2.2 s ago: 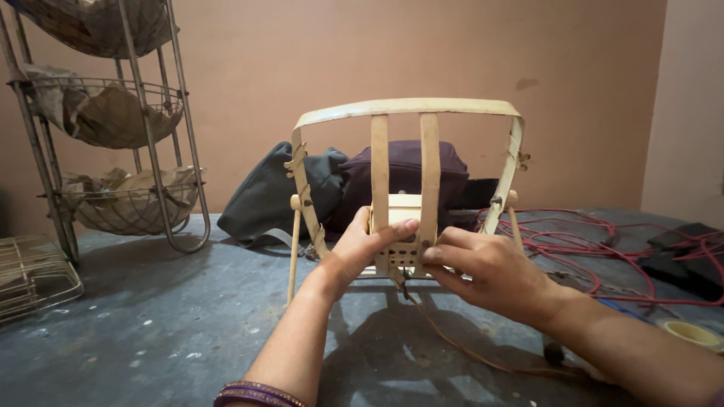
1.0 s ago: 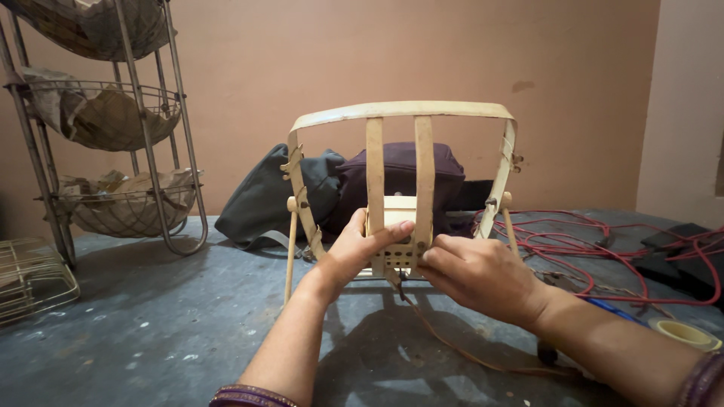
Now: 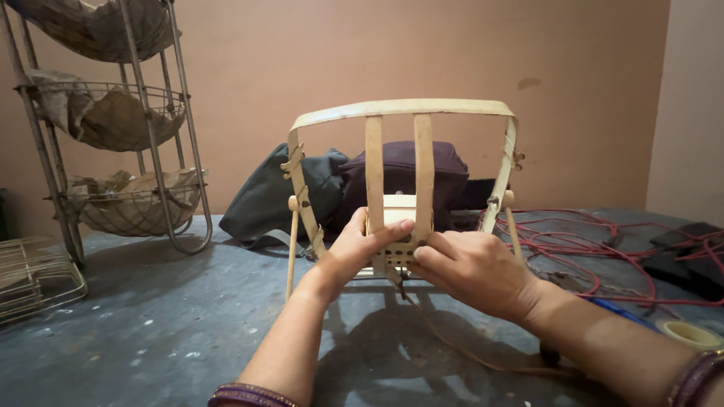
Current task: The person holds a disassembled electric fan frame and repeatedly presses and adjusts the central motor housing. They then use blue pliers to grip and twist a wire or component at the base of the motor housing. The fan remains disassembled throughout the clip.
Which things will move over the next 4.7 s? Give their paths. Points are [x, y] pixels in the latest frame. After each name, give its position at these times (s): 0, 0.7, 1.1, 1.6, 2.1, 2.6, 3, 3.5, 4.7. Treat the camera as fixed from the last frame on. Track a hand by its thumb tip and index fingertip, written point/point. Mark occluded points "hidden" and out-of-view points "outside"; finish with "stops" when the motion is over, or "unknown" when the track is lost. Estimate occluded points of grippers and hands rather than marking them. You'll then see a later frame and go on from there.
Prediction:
right hand: [417, 274]/[426, 260] [425, 279]/[435, 271] [433, 272]/[434, 265] [417, 276]/[430, 264] [418, 272]/[434, 256] [418, 277]/[446, 270] [418, 274]/[442, 264] [413, 272]/[441, 260] [414, 272]/[446, 263]

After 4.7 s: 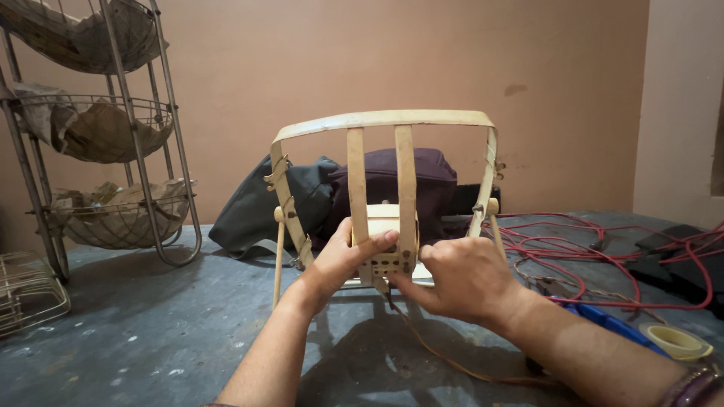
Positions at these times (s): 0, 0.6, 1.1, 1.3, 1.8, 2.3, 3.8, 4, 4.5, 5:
left hand: [397, 235]/[402, 233] [400, 234]/[405, 231] [398, 236]/[405, 231] [397, 235]/[405, 235] [387, 245]/[334, 214] [379, 270]/[406, 276] [378, 251]/[400, 271] [372, 251]/[398, 271] [371, 243]/[402, 267] [362, 243]/[402, 270]
right hand: [401, 282]/[434, 272] [402, 281]/[436, 270] [400, 283]/[433, 271] [397, 279]/[435, 271] [455, 271]/[453, 263] [449, 313]/[420, 261] [450, 310]/[417, 262] [450, 308]/[423, 262] [447, 306]/[422, 268] [448, 302]/[421, 264]

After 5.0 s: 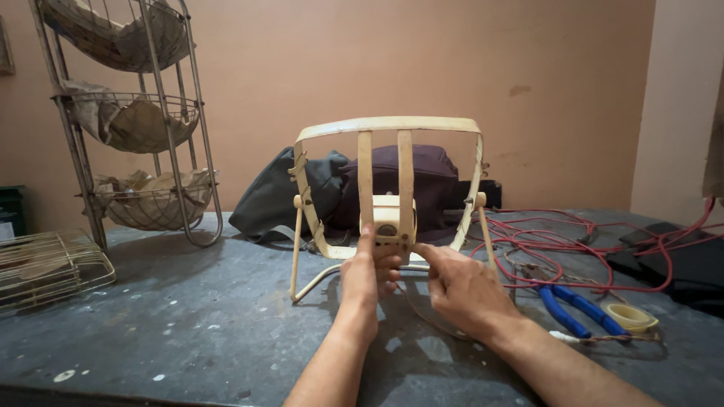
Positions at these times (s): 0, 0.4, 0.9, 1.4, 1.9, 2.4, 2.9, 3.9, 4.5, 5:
blue-handled pliers: [563, 298] [563, 298] [563, 298] [563, 298] [563, 298] [563, 298] [547, 291] [569, 287] [480, 288] [433, 281]
left hand: [367, 226]/[400, 250] [372, 229]/[406, 256] [368, 226]/[403, 253] [409, 233]/[404, 251] [402, 232]/[405, 269] [481, 266]/[467, 273] [549, 333]/[536, 310] [510, 328]/[483, 310] [443, 296]/[416, 283] [381, 292]/[358, 262]
right hand: [437, 275]/[415, 244] [435, 280]/[410, 243] [432, 281]/[408, 240] [426, 289]/[411, 242] [426, 290]/[409, 243] [496, 272]/[508, 260] [541, 316]/[561, 283] [576, 289]/[596, 286] [523, 302]/[514, 297] [476, 321]/[472, 295]

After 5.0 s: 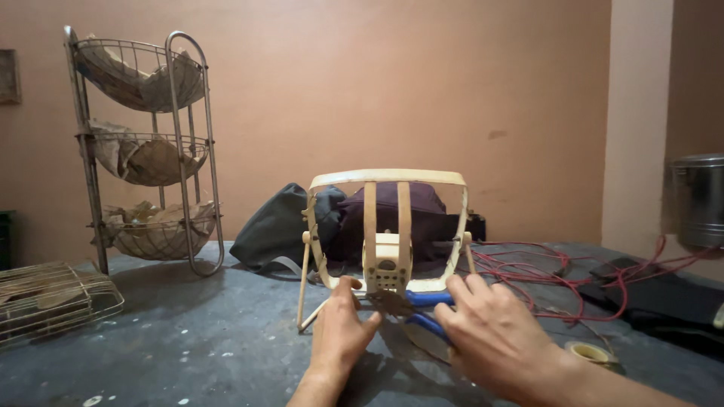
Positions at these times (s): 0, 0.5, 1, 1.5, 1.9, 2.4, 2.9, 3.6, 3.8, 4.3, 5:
blue-handled pliers: [421, 309] [420, 281] [434, 288] [429, 295] [432, 304] [422, 318] [395, 328] [382, 330] [388, 337] [408, 345] [377, 344]
left hand: [374, 317]/[354, 289] [380, 285]/[365, 239] [392, 274]/[376, 234] [400, 272]/[373, 235] [403, 284]/[377, 240] [406, 283]/[427, 303] [410, 287]/[422, 309] [412, 276]/[430, 289] [420, 270]/[428, 291] [427, 281]/[433, 300] [420, 276]/[435, 296]
right hand: [459, 345]/[455, 321] [479, 326]/[480, 294] [490, 336]/[493, 306] [490, 351]/[497, 307] [484, 363]/[501, 319] [458, 374]/[483, 334] [433, 390]/[465, 336] [414, 378]/[450, 344] [414, 369]/[444, 357] [422, 374]/[444, 366] [456, 314]/[411, 363]

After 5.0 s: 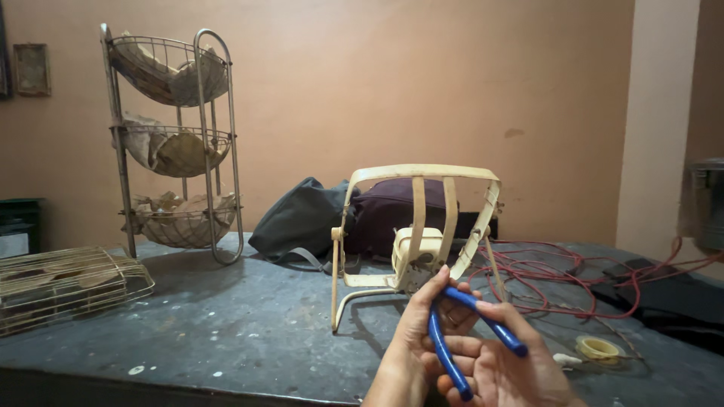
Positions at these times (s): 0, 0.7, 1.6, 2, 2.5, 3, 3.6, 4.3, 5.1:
blue-handled pliers: [448, 309] [449, 320] [459, 317] [454, 320] [446, 319] [443, 320] [440, 318] [436, 312] [439, 320]
left hand: [444, 268]/[458, 288] [455, 287]/[459, 300] [462, 278]/[464, 299] [459, 282]/[454, 305] [441, 285]/[454, 303] [449, 280]/[442, 300] [444, 280]/[440, 298] [443, 273]/[445, 291] [447, 283]/[449, 293]
right hand: [481, 304]/[437, 348] [455, 384]/[495, 324] [483, 372]/[493, 298] [463, 388]/[500, 337] [494, 326]/[500, 336] [474, 326]/[482, 332] [450, 361]/[460, 340] [463, 310]/[426, 352] [423, 388]/[481, 310]

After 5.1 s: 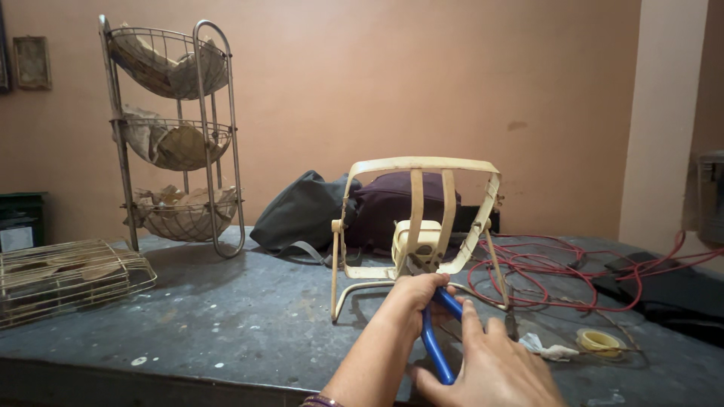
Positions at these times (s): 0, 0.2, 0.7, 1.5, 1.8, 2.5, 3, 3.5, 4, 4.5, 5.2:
blue-handled pliers: [438, 310] [439, 308] [447, 297] [451, 303] [451, 308] [452, 304] [446, 315] [467, 313] [490, 308] [486, 303] [482, 306]
left hand: [446, 274]/[448, 283] [446, 278]/[448, 286] [438, 258]/[449, 272] [454, 274]/[456, 279] [455, 273]/[457, 281] [450, 264]/[454, 284] [455, 285]/[452, 296] [477, 279]/[477, 298] [496, 276]/[497, 290] [489, 267]/[488, 279] [484, 268]/[491, 277]
right hand: [421, 375]/[479, 299] [435, 367]/[479, 306] [482, 306]/[458, 337] [449, 376]/[504, 303] [460, 360]/[496, 331] [471, 318]/[453, 336] [436, 369]/[477, 318] [486, 327]/[496, 315] [507, 318]/[510, 295] [502, 311]/[506, 299] [496, 305]/[495, 342]

